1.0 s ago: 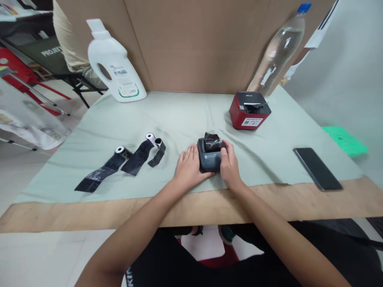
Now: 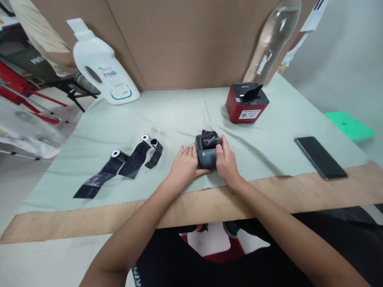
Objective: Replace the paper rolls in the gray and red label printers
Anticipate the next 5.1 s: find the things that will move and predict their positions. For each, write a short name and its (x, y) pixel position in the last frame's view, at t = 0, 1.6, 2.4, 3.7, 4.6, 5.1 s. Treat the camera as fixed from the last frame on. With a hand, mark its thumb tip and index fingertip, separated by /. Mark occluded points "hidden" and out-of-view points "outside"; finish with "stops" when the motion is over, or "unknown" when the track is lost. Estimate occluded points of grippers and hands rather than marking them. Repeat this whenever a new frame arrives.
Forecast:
gray label printer: (207, 154) (209, 153) (211, 152) (210, 153) (207, 152) (205, 146)
black paper roll with glossy tail: (209, 140) (209, 140) (209, 140) (219, 138) (162, 129) (169, 145)
left hand: (208, 171)/(197, 146) (214, 167)/(203, 134) (213, 167)/(204, 139) (213, 166)/(205, 141) (216, 165)/(208, 145) (215, 163)/(212, 145)
right hand: (217, 143)/(218, 133) (218, 150)/(219, 143) (220, 131)/(209, 133) (211, 145)/(209, 139) (166, 130)/(159, 122) (173, 140)/(166, 140)

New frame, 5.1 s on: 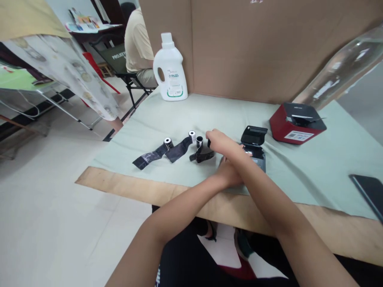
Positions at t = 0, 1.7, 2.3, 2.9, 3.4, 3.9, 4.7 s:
gray label printer: (253, 155) (255, 165) (262, 163) stops
black paper roll with white core: (187, 142) (259, 144) (257, 147) (263, 148) (262, 148) (261, 149) (249, 155)
left hand: (255, 174)/(253, 156) (254, 177)/(250, 155) (238, 147)/(233, 147) (249, 161)/(255, 158) (246, 155)/(238, 161) (250, 169)/(246, 170) (242, 157)/(236, 168)
right hand: (216, 142)/(207, 141) (265, 140)/(257, 139) (255, 148)/(260, 142) (259, 148)/(262, 138) (260, 147)/(264, 142) (262, 145)/(261, 138) (250, 150)/(244, 145)

